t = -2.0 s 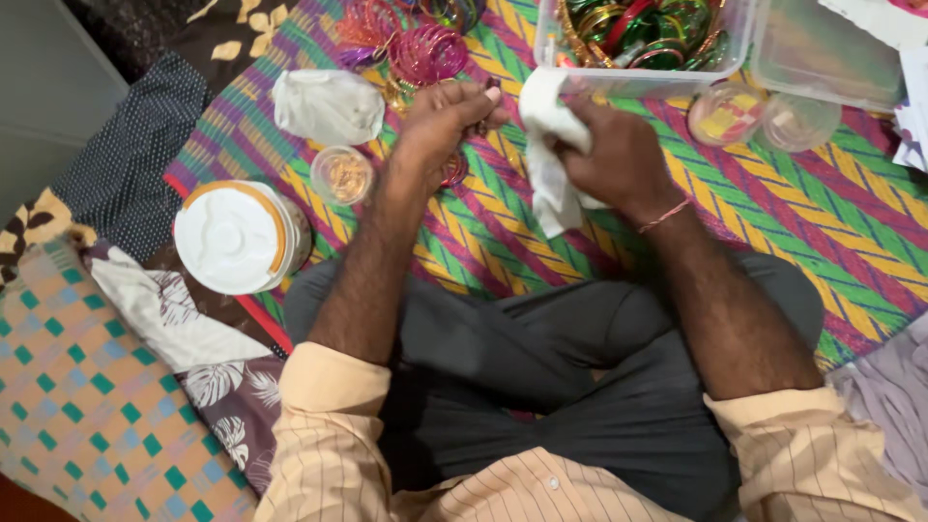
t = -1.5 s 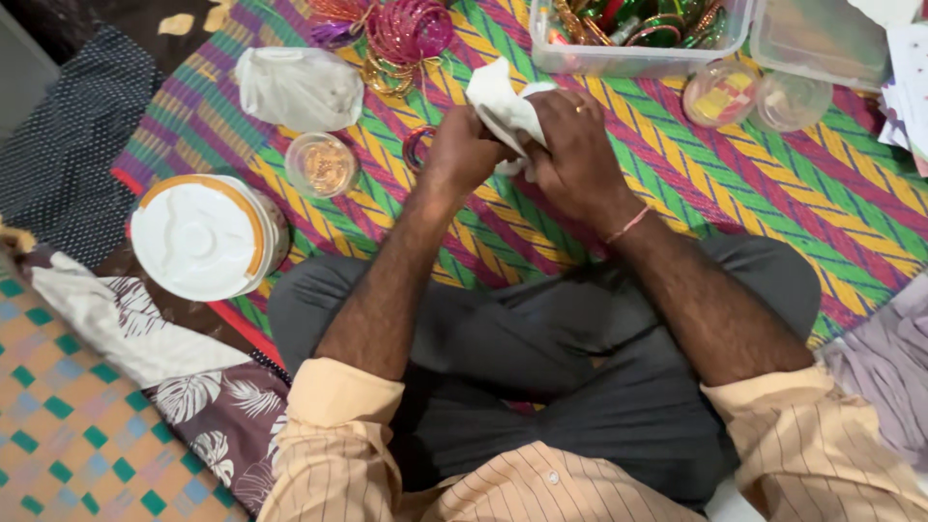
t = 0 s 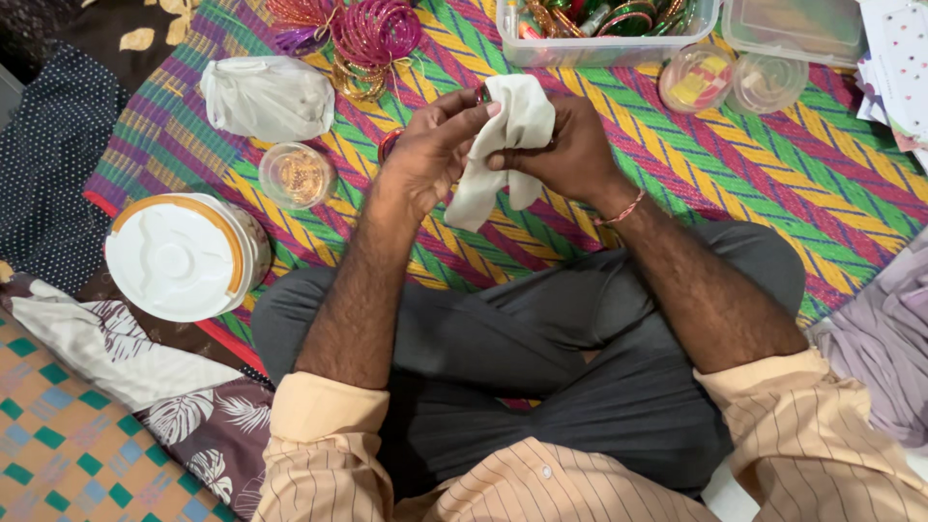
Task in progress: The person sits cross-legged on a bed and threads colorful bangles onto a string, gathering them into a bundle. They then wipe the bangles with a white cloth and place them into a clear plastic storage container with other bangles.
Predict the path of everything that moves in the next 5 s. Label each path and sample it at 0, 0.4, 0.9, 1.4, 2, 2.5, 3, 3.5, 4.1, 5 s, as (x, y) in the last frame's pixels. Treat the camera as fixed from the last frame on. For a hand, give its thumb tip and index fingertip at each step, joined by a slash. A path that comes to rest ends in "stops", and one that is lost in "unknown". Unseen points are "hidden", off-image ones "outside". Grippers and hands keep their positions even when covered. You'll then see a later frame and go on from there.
white cloth: (503, 145) (518, 122) (506, 144) (497, 166) (570, 90) (551, 120) (546, 160) stops
dark red bangles: (483, 104) (485, 126) (480, 108) (467, 97) (387, 125) (422, 148) stops
small stack of multicolored bangles: (392, 145) (392, 145) (392, 145) (392, 145) (392, 145) (392, 145) (392, 145) (392, 145) (415, 165) (459, 178)
left hand: (486, 108)/(493, 97) (489, 119)/(498, 104) (494, 128)/(495, 89) (476, 117)/(485, 94) (414, 141)/(377, 100) (421, 148)/(398, 135) (432, 162)/(392, 135) (436, 160)/(392, 139) (437, 154)/(390, 134) (438, 153)/(392, 130)
right hand: (493, 161)/(495, 139) (522, 141)/(502, 114) (515, 158)/(499, 132) (512, 154)/(497, 129) (586, 116)/(568, 94) (564, 138)/(550, 113) (561, 173)/(561, 157) (561, 178)/(554, 165) stops

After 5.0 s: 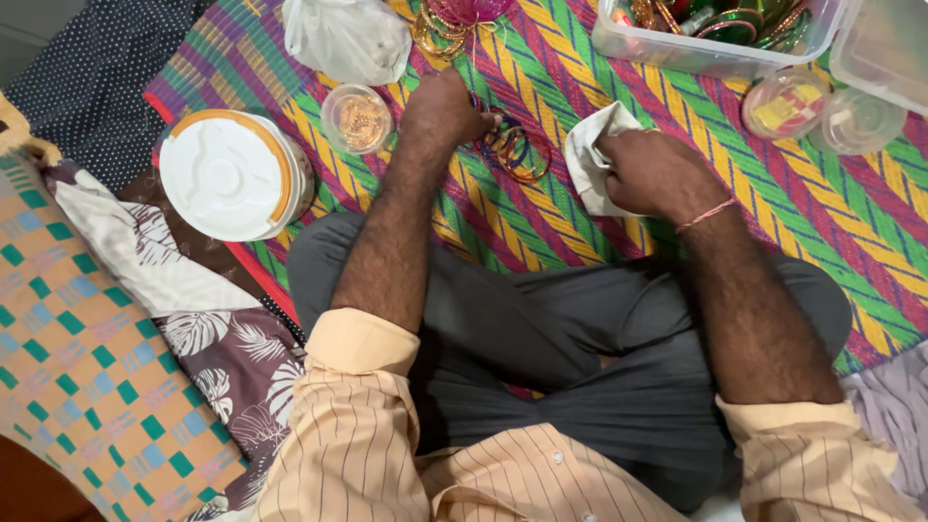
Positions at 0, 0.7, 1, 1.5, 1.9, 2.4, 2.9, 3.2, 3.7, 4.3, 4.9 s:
white cloth: (596, 157) (648, 147) (672, 159) stops
left hand: (499, 124)/(456, 92) (502, 118)/(454, 94) (504, 104)/(459, 74) (545, 54)/(521, 46) (558, 50)/(539, 42) (560, 55)/(541, 48) (558, 56)/(540, 52) (560, 55)/(542, 52) (559, 57)/(540, 54) (550, 55)/(532, 53) (543, 50)/(525, 48)
right hand: (619, 174)/(610, 158) (647, 178)/(663, 139) (682, 148)/(699, 106) (899, 25)/(919, 18) outside outside outside outside outside (850, 12)/outside outside

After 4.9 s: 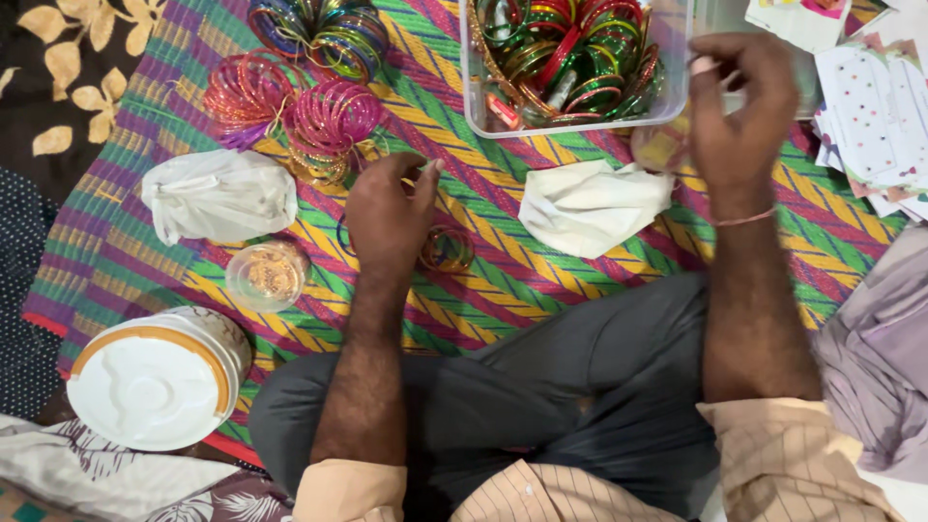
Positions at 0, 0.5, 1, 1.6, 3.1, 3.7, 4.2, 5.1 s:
red bangles with tag: (644, 80) (644, 80) (642, 85) (640, 92) (528, 150) (522, 154) (535, 140) (488, 181)
green glass bangles: hidden hidden hidden (628, 100) (508, 178) (514, 192) (520, 175) (624, 115)
left hand: (439, 164)/(420, 163) (437, 163)/(419, 163) (437, 161)/(420, 161) (442, 160)/(425, 158) (477, 197)/(447, 135) (435, 164)/(435, 151) (455, 168)/(450, 173) (455, 182)/(475, 198)
right hand: (697, 70)/(694, 53) (683, 99)/(653, 81) (652, 83)/(664, 79) (665, 83)/(652, 82) (554, 166)/(540, 138) (541, 181)/(546, 160) (551, 165)/(566, 154) (524, 154)/(527, 151)

